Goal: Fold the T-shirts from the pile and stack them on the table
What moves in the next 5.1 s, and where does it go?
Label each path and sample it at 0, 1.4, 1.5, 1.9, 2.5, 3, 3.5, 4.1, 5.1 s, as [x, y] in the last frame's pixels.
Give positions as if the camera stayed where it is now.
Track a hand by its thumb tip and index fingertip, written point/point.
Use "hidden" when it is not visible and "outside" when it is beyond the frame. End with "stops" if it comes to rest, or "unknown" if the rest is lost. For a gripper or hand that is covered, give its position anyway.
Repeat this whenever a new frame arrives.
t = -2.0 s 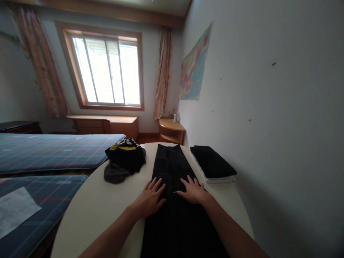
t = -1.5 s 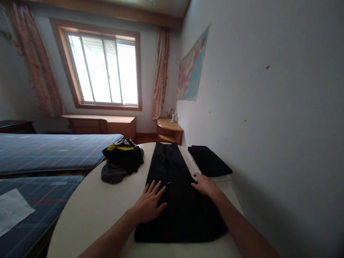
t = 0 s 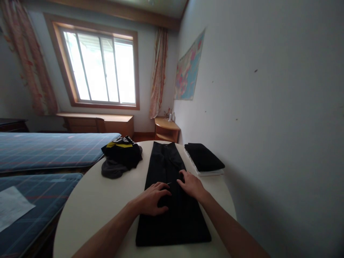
plain black T-shirt: [169, 192] [170, 192] [169, 193] [170, 193] [169, 193] [171, 193] [166, 177] [165, 174] [165, 170]
left hand: [165, 211]/[172, 197] [172, 208]/[173, 211] [172, 209]/[173, 211] [171, 215]/[178, 214] [173, 221]/[179, 220] [174, 235]/[178, 215] [166, 200]/[166, 188] [161, 207]/[163, 204] [150, 194]/[152, 195]
right hand: [178, 181]/[179, 175] [171, 177]/[169, 174] [171, 178]/[167, 175] [173, 177]/[168, 174] [167, 167]/[166, 161] [173, 172]/[171, 168] [169, 187]/[170, 178] [167, 218]/[163, 191] [172, 200]/[165, 193]

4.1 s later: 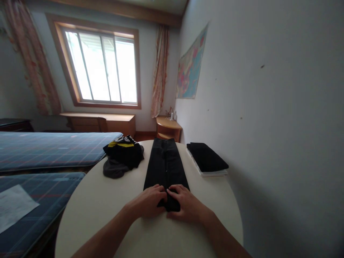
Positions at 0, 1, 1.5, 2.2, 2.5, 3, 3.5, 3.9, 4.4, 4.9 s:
plain black T-shirt: [167, 175] [167, 170] [167, 176] [165, 172] [165, 175] [169, 204] [171, 208] [173, 194] [170, 189] [172, 216]
left hand: [163, 209]/[164, 205] [152, 195]/[154, 196] [153, 174]/[153, 177] [152, 171]/[151, 163] [151, 175]/[153, 170] [149, 207]/[156, 198] [149, 217]/[156, 215] [161, 160]/[164, 160] [163, 171]/[163, 162] [159, 190]/[160, 180]
right hand: [168, 220]/[165, 192] [174, 201]/[167, 194] [177, 181]/[172, 181] [168, 173]/[163, 168] [169, 185]/[167, 176] [182, 208]/[179, 197] [192, 222]/[190, 215] [191, 165]/[187, 158] [174, 174]/[173, 166] [180, 198]/[178, 192]

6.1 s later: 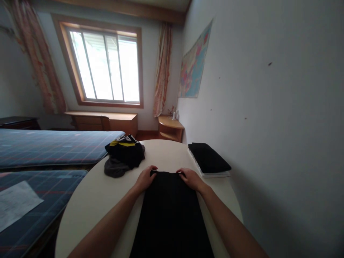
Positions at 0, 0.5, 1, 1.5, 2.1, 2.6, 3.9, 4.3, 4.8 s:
plain black T-shirt: [171, 216] [171, 217] [172, 205] [165, 183] [172, 205] [170, 218] [173, 193] [173, 210] [171, 210]
left hand: [154, 174]/[157, 170] [164, 184]/[166, 174] [166, 194]/[168, 185] [162, 183]/[163, 176] [163, 189]/[165, 178] [149, 178]/[150, 170] [157, 169]/[154, 165] [148, 205]/[147, 195] [142, 225]/[145, 213]
right hand: [180, 175]/[176, 173] [172, 189]/[169, 180] [178, 189]/[176, 179] [163, 208]/[161, 189] [178, 192]/[174, 181] [183, 180]/[180, 172] [190, 165]/[189, 161] [202, 200]/[199, 193] [202, 224]/[197, 218]

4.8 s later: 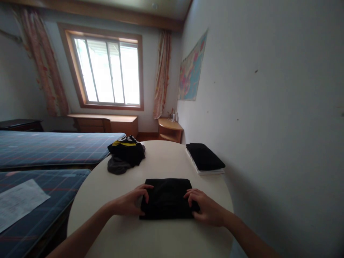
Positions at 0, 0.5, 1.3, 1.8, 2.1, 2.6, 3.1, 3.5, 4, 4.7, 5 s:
plain black T-shirt: [168, 199] [167, 199] [168, 197] [172, 199] [178, 194] [197, 153] [204, 154] stops
black T-shirt with yellow and white print: [127, 150] [127, 150] [127, 150] [127, 150] [127, 150] [127, 150] [127, 150] [127, 150] [127, 150] [133, 150] [141, 160]
left hand: [143, 214]/[146, 204] [163, 190]/[164, 178] [158, 179]/[158, 177] [162, 177]/[160, 172] [156, 173]/[156, 170] [158, 181]/[157, 174] [158, 181]/[157, 174] [157, 180]/[157, 174] [144, 170]/[143, 165] [155, 175]/[161, 164] [159, 182]/[162, 167]
right hand: [196, 213]/[192, 208] [164, 193]/[166, 179] [166, 199]/[169, 183] [170, 183]/[169, 181] [178, 177]/[177, 175] [196, 141]/[196, 140] [197, 148]/[202, 146] [183, 159]/[186, 155] [171, 175]/[173, 168] [170, 177]/[172, 164] [169, 177]/[166, 176]

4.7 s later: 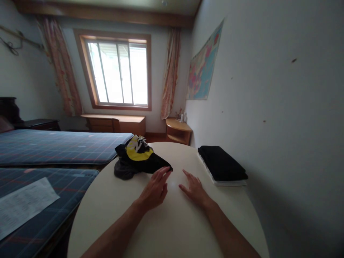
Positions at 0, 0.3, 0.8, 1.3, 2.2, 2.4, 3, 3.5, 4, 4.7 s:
black T-shirt with yellow and white print: [141, 156] [149, 166] [162, 175] [163, 178] [170, 180] [170, 181] [172, 195] [171, 209] [171, 214] [169, 215]
left hand: [165, 185]/[172, 172] [168, 193]/[173, 175] [167, 185]/[169, 183] [164, 193]/[166, 174] [154, 180]/[157, 174] [158, 184]/[160, 179] [161, 183]/[161, 177] [158, 178]/[157, 188] [162, 201]/[165, 194] [160, 200]/[162, 183]
right hand: [181, 186]/[183, 171] [180, 188]/[177, 186] [204, 171]/[204, 163] [191, 173]/[190, 175] [185, 183]/[183, 179] [184, 189]/[182, 185] [190, 177]/[186, 174] [194, 180]/[191, 178] [197, 194]/[193, 184] [194, 189]/[194, 185]

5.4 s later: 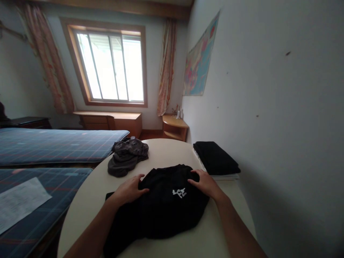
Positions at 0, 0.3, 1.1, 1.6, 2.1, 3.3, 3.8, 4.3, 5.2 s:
black T-shirt with yellow and white print: [161, 203] [161, 195] [154, 184] [156, 182] [159, 182] [163, 179] [174, 200] [168, 231] [157, 223]
left hand: [147, 188]/[145, 176] [140, 171]/[142, 168] [134, 163]/[136, 162] [146, 185]/[151, 174] [133, 165]/[134, 163] [159, 189]/[160, 190] [161, 213]/[167, 197] [149, 186]/[151, 181] [139, 170]/[142, 165]
right hand: [189, 180]/[190, 172] [194, 174]/[193, 169] [184, 184]/[183, 184] [181, 192]/[179, 189] [201, 163]/[201, 164] [197, 177]/[189, 168] [206, 201]/[201, 193] [198, 242]/[197, 240] [191, 175]/[189, 173]

